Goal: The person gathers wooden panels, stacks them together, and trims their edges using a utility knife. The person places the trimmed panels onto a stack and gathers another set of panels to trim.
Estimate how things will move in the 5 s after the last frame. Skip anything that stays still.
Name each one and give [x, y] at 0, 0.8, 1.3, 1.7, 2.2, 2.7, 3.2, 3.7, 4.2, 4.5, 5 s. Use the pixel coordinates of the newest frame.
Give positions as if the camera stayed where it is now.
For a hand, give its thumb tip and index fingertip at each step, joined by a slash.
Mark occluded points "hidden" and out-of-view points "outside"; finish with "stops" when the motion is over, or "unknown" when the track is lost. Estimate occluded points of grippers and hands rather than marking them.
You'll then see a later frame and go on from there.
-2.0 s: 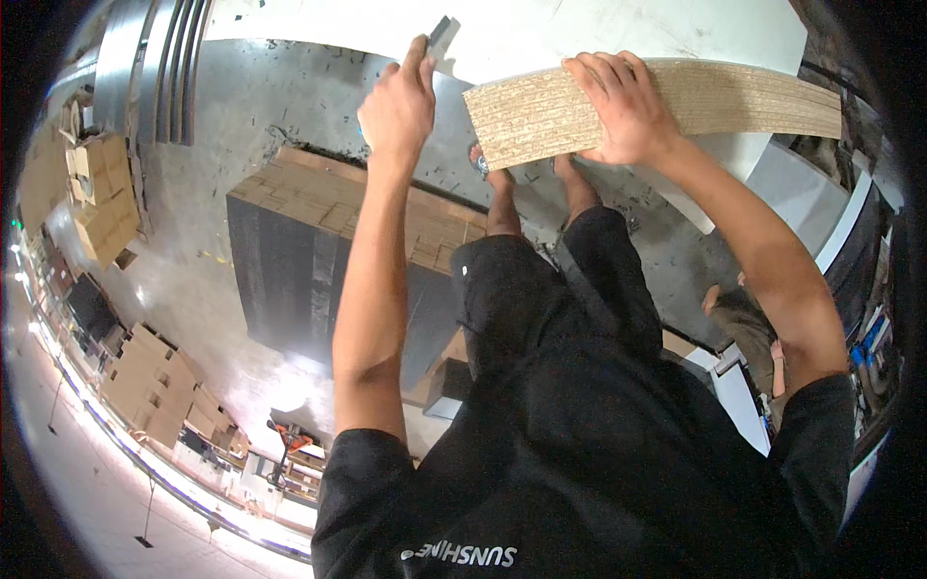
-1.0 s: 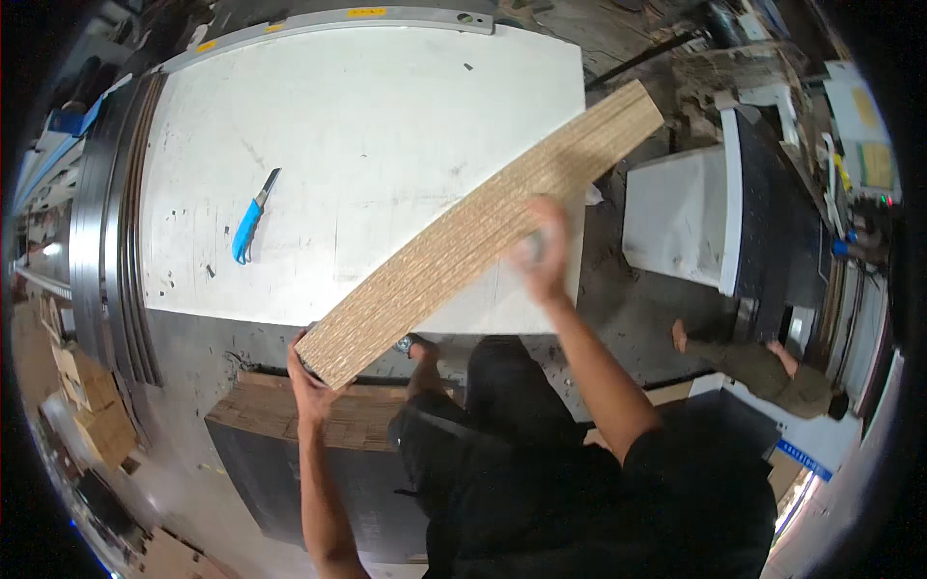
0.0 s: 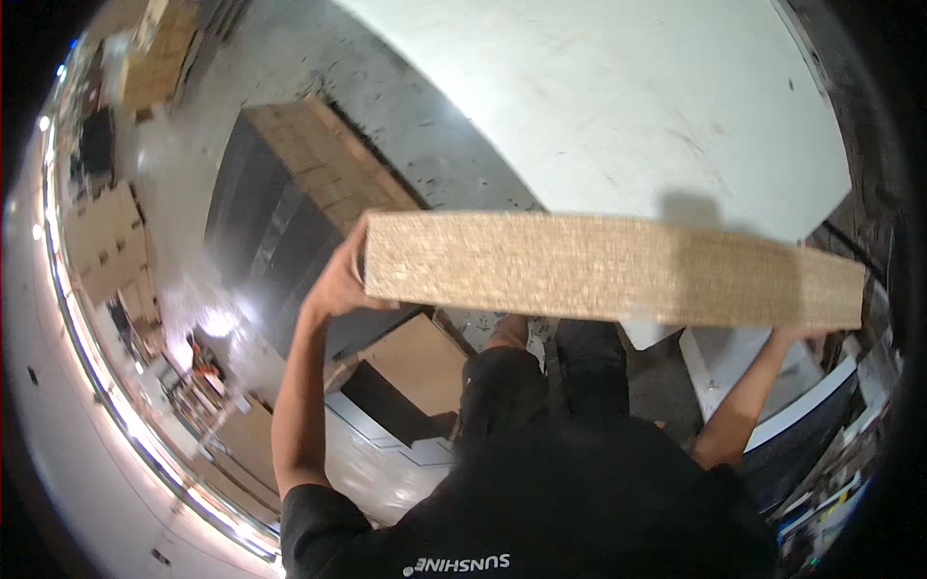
thick stack of black-faced wooden panels: [623, 271] [476, 363] [478, 319] [483, 306] [478, 304] [479, 310] [441, 307] [419, 305] [419, 304] [425, 309] [418, 326]
left hand: [399, 309]/[386, 216] [352, 451]/[348, 414] [374, 399]/[371, 373] [358, 367]/[362, 358] [361, 356]/[364, 349] [365, 357]/[365, 351] [348, 358]/[350, 354] [336, 358]/[344, 355] [337, 356]/[344, 355] [328, 379]/[343, 369] [332, 369]/[344, 356]
right hand: [841, 295]/[828, 263] [615, 327]/[617, 279] [534, 255]/[534, 240] [514, 257]/[509, 245] [521, 253]/[534, 241] [533, 234]/[543, 230] [508, 243]/[515, 237] [483, 251]/[489, 245] [482, 250]/[487, 243] [469, 268]/[472, 264] [470, 277]/[468, 269]

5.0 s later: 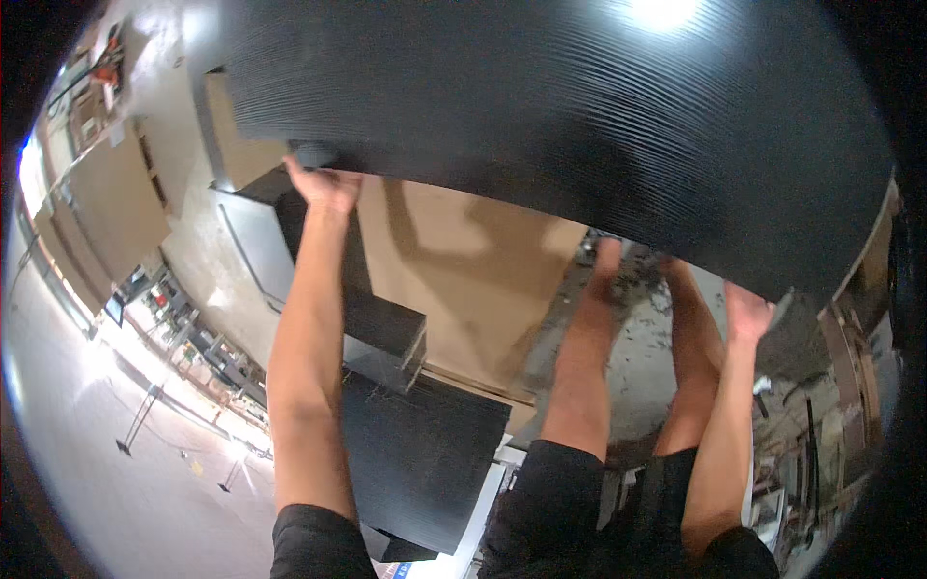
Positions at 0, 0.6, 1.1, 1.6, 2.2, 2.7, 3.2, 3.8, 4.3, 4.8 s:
thick stack of black-faced wooden panels: [558, 200] [648, 233] [596, 195] [596, 195] hidden hidden hidden hidden hidden hidden
left hand: [281, 155]/[323, 136] [425, 157]/[464, 152] [509, 279]/[488, 261] [640, 323]/[610, 279] unknown
right hand: [770, 275]/[755, 245] [750, 273]/[738, 225] [763, 349]/[747, 320] [777, 446]/[780, 429] unknown

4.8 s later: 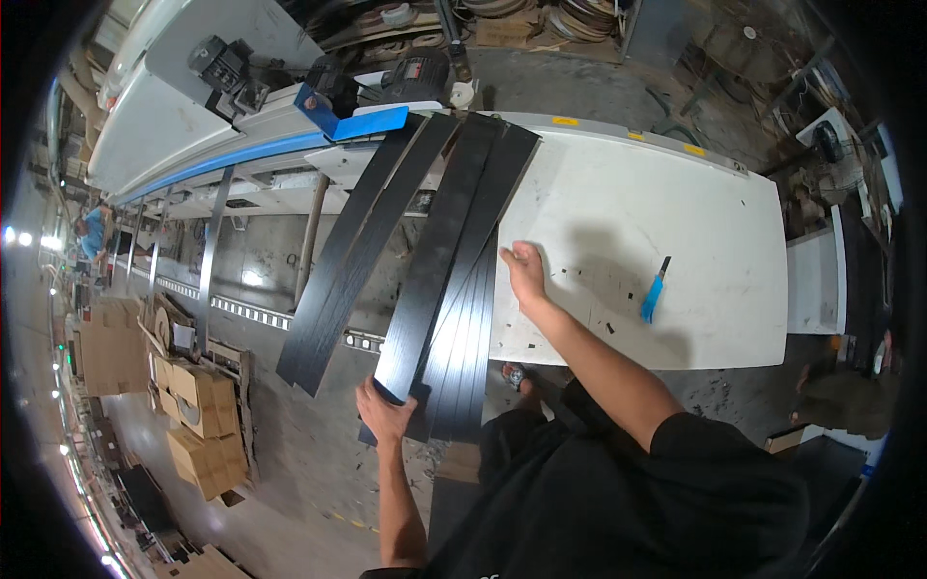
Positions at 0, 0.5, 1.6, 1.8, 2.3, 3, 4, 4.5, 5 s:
thinner stack of black-faced wooden panels: [471, 289] [471, 289] [471, 289] [471, 289] [471, 289] [471, 289] [462, 264] [465, 277] [468, 273]
single long black panel: [439, 253] [505, 305] [505, 329] [399, 338] [280, 460] [159, 414] [176, 393] stops
single long black panel: [362, 253] [362, 253] [362, 253] [362, 253] [362, 253] [362, 253] [362, 253] [397, 256] [424, 244]
left hand: [409, 398]/[373, 376] [459, 487]/[422, 472] [473, 497]/[433, 490] [479, 481]/[441, 473] [407, 473]/[389, 489] [244, 393]/[231, 396] [456, 393]/[419, 377] [398, 361]/[358, 339] [417, 366]/[380, 353]
right hand: [500, 248]/[513, 243] [551, 189]/[561, 164] [539, 269]/[550, 220] [381, 323]/[372, 250] [417, 363]/[414, 357] [533, 352]/[538, 335] [452, 308]/[487, 273] [465, 345]/[499, 328] [466, 354]/[496, 355]

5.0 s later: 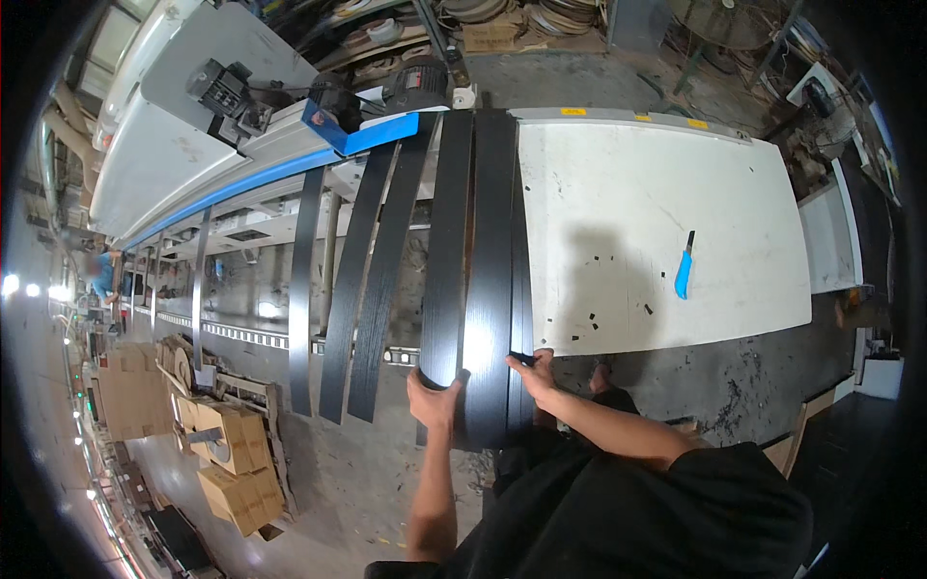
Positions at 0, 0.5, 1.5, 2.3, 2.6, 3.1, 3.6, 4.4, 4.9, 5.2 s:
thinner stack of black-faced wooden panels: [497, 275] [497, 279] [491, 278] [488, 283] [501, 282] [531, 277] [597, 252] [820, 278] [773, 318] [749, 329]
single long black panel: [446, 253] [443, 240] [420, 250] [373, 281] [373, 281] [373, 281] [373, 281] hidden hidden hidden
left hand: [457, 378]/[416, 370] [467, 376]/[426, 368] [442, 369]/[401, 358] [492, 401]/[466, 400] [510, 399]/[496, 391] [545, 399]/[539, 390] [543, 246]/[554, 255] [667, 357]/[678, 333] [719, 387]/[723, 381] [662, 438]/[641, 424]
right hand: [505, 358]/[533, 355] [517, 357]/[531, 366] [523, 350]/[522, 355] [529, 367]/[511, 372] [522, 370]/[508, 377] [545, 383]/[556, 370] [608, 370]/[614, 353] [800, 307]/[797, 274] [814, 275]/[803, 249] [811, 274]/[803, 242]

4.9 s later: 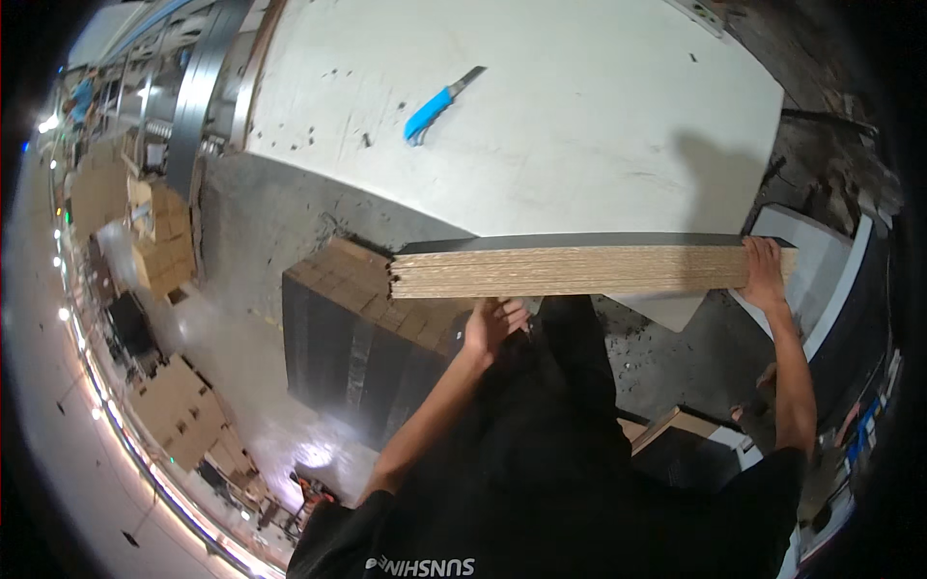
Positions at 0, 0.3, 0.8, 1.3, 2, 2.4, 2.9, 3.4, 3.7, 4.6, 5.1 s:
blue utility knife: [440, 104] [440, 104] [440, 104] [440, 104] [440, 104] [440, 104] [440, 104] [440, 104] [440, 104] [412, 256] [428, 256]
thinner stack of black-faced wooden panels: [594, 268] [592, 261] [604, 253] [632, 256] [604, 245] [602, 249] [604, 251] [618, 237] [602, 242] [596, 249] [603, 246]
left hand: [483, 293]/[503, 292] [351, 295]/[364, 270] [371, 261]/[404, 228] [353, 266]/[377, 231] [365, 272]/[388, 234] [364, 272]/[385, 233] [415, 284]/[394, 232] [459, 290]/[440, 247] [457, 294]/[439, 248] [400, 251]/[414, 236] [436, 262]/[428, 254]
right hand: [740, 286]/[745, 239] [737, 282]/[748, 229] [796, 285]/[804, 269] [800, 254]/[796, 233] [795, 241]/[789, 225] [797, 245]/[800, 229] [688, 271]/[695, 219] [729, 236]/[724, 187] [601, 285]/[599, 204] [587, 270]/[579, 220] [579, 270]/[579, 221]

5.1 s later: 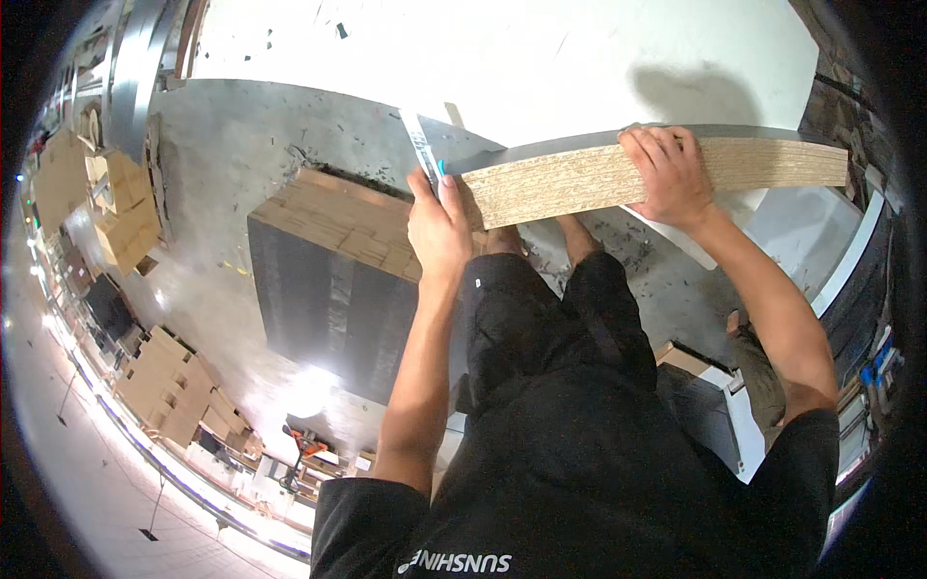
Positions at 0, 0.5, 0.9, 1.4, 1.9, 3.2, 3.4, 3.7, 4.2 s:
blue utility knife: [433, 171] [436, 182] [432, 228] [467, 242] [455, 238] [381, 230] [405, 271] [430, 193] [400, 244]
left hand: [445, 178]/[430, 170] [447, 193]/[434, 178] [431, 233]/[428, 213] [468, 259]/[449, 228] [457, 251]/[448, 216] [433, 228]/[471, 198] [450, 270]/[478, 243] [439, 192]/[447, 156] [441, 244]/[458, 220]

